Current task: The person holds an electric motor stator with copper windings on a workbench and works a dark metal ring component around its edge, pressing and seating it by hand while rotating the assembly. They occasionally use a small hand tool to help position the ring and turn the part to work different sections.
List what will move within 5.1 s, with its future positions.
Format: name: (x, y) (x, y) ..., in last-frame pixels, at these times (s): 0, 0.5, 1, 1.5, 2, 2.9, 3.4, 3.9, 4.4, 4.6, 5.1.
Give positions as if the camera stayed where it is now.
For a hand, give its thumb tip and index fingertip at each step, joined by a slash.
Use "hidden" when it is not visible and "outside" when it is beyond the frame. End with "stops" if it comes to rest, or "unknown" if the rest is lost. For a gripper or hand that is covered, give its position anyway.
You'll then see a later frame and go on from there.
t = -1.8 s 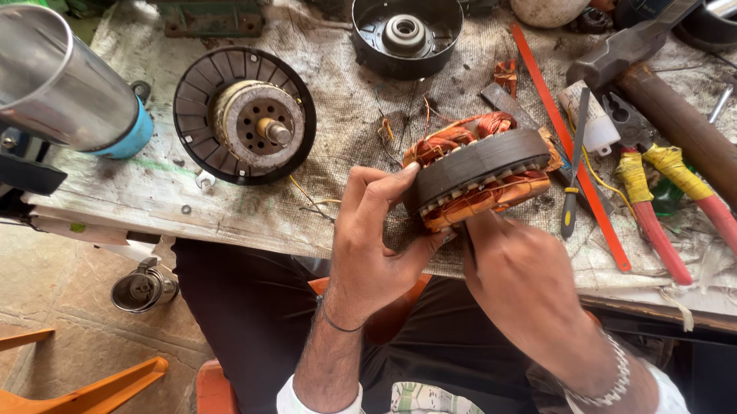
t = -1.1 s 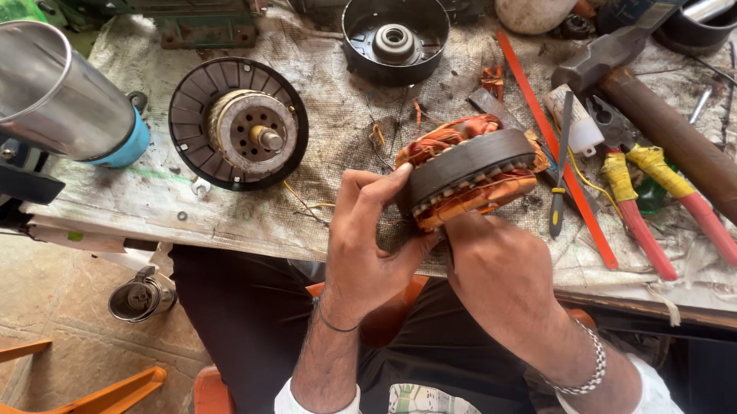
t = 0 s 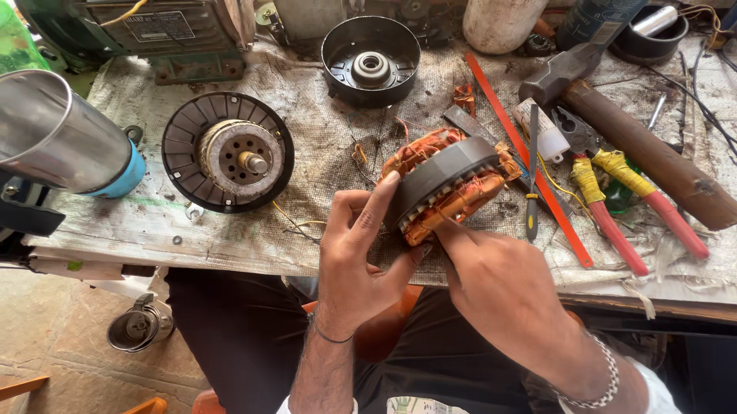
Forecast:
right hand: (444, 253)/(433, 223) (453, 259)/(439, 230) (456, 260)/(441, 223) (462, 258)/(453, 233) (469, 257)/(458, 234) (466, 245)/(459, 240) (464, 257)/(454, 238) (463, 241)/(453, 233) (460, 251)/(448, 228) (467, 256)/(454, 234) (457, 263)/(442, 238)

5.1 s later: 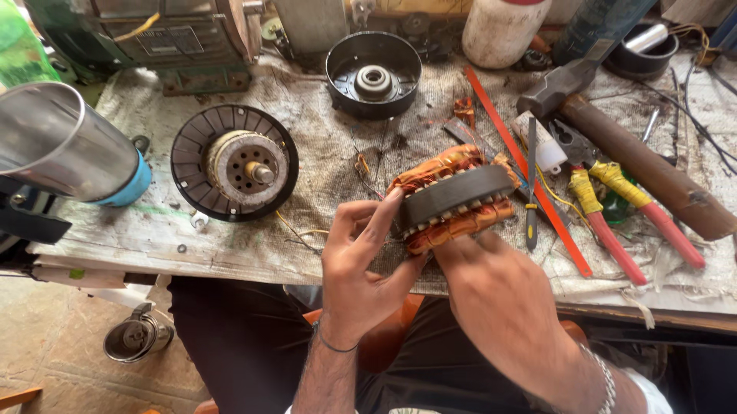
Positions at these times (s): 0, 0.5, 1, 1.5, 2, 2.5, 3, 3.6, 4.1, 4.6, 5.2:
left hand: (419, 253)/(400, 189) (421, 254)/(396, 182) (426, 252)/(405, 180) (423, 253)/(406, 184) (422, 253)/(407, 184) (428, 258)/(410, 185) (425, 257)/(409, 185) (420, 256)/(404, 184) (435, 262)/(409, 180) (435, 262)/(408, 179) (430, 257)/(411, 186)
right hand: (458, 272)/(444, 247) (457, 255)/(448, 245) (462, 252)/(441, 226) (423, 282)/(444, 235) (437, 260)/(453, 248) (444, 263)/(451, 250) (442, 266)/(439, 244) (445, 259)/(448, 251) (442, 266)/(441, 252) (440, 267)/(435, 245) (448, 269)/(443, 248)

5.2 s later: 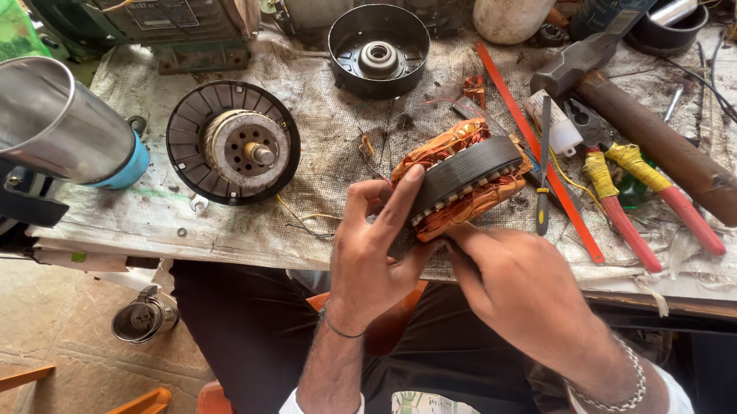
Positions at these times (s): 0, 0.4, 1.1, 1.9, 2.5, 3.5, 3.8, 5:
small dark hand tool: (462, 255) (463, 250) (465, 241) (468, 235) (458, 241) (449, 243) (456, 235) (471, 238)
right hand: (454, 254)/(450, 233) (453, 248)/(465, 243) (450, 239)/(453, 230) (450, 232)/(453, 223) (449, 240)/(446, 225) (459, 243)/(468, 240) (454, 232)/(472, 242) (452, 234)/(443, 226)

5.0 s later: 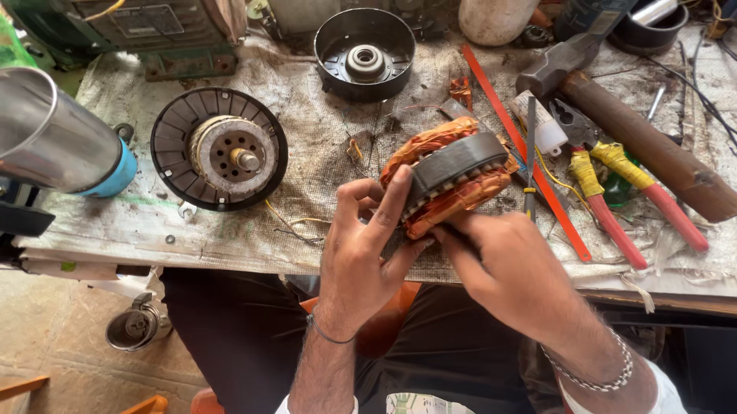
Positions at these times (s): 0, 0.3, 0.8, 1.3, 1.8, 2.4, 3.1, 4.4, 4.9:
small dark hand tool: (458, 239) (456, 240) (451, 242) (446, 253) (446, 245) (451, 250) (441, 238) (453, 241) (448, 246)
left hand: (425, 244)/(407, 169) (424, 242)/(408, 169) (434, 253)/(408, 170) (415, 245)/(403, 180) (417, 241)/(405, 177) (420, 242)/(411, 181) (422, 239)/(415, 175) (422, 237)/(419, 180) (411, 241)/(399, 183)
right hand: (439, 236)/(431, 228) (435, 237)/(432, 229) (434, 240)/(436, 231) (436, 249)/(446, 244) (439, 248)/(440, 230) (437, 247)/(441, 236) (433, 235)/(451, 236) (438, 238)/(445, 233) (433, 243)/(437, 235)

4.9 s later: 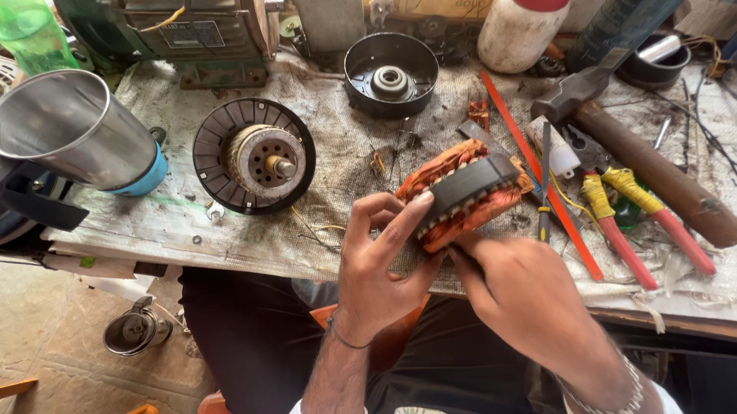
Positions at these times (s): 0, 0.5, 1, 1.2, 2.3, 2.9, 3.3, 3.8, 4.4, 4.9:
left hand: (433, 251)/(428, 195) (434, 251)/(428, 192) (434, 252)/(418, 185) (436, 249)/(388, 174) (444, 244)/(405, 206) (444, 263)/(415, 198) (437, 257)/(416, 189) stops
right hand: (454, 255)/(457, 248) (461, 258)/(468, 245) (460, 248)/(472, 244) (457, 252)/(466, 246) (459, 258)/(461, 246) (454, 257)/(463, 258) (465, 249)/(475, 251) (462, 245)/(477, 251) (469, 252)/(478, 255) (464, 257)/(458, 247)

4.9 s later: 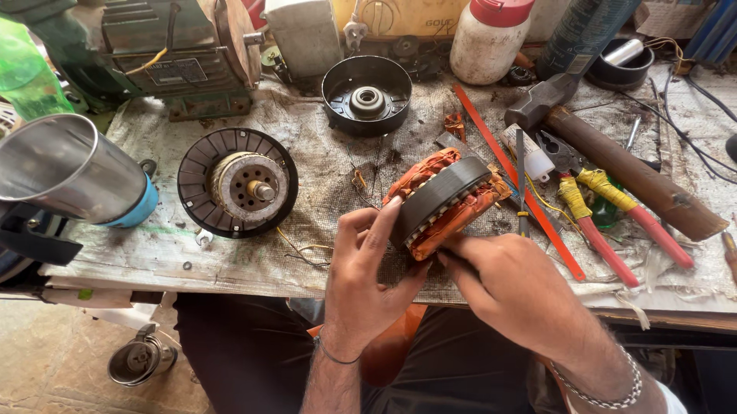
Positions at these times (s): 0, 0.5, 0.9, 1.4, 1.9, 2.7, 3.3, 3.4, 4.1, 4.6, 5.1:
small dark hand tool: (456, 260) (445, 264) (449, 269) (438, 258) (439, 260) (431, 265) (431, 264) (435, 267) hidden hidden hidden
left hand: (422, 265)/(395, 200) (426, 259)/(397, 197) (409, 263)/(392, 202) (406, 262)/(384, 192) (406, 263)/(387, 192) (410, 266)/(389, 195) (410, 266)/(388, 194) (412, 266)/(395, 198) (412, 261)/(388, 194) (413, 264)/(389, 194) (420, 251)/(381, 210)
right hand: (445, 266)/(440, 256) (446, 269)/(449, 262) (444, 270)/(449, 269) (431, 257)/(440, 252) (425, 257)/(443, 262) (432, 269)/(449, 272) (434, 269)/(454, 279) (435, 270)/(452, 277) (430, 261)/(446, 268) (432, 265)/(442, 262) (430, 257)/(445, 261)

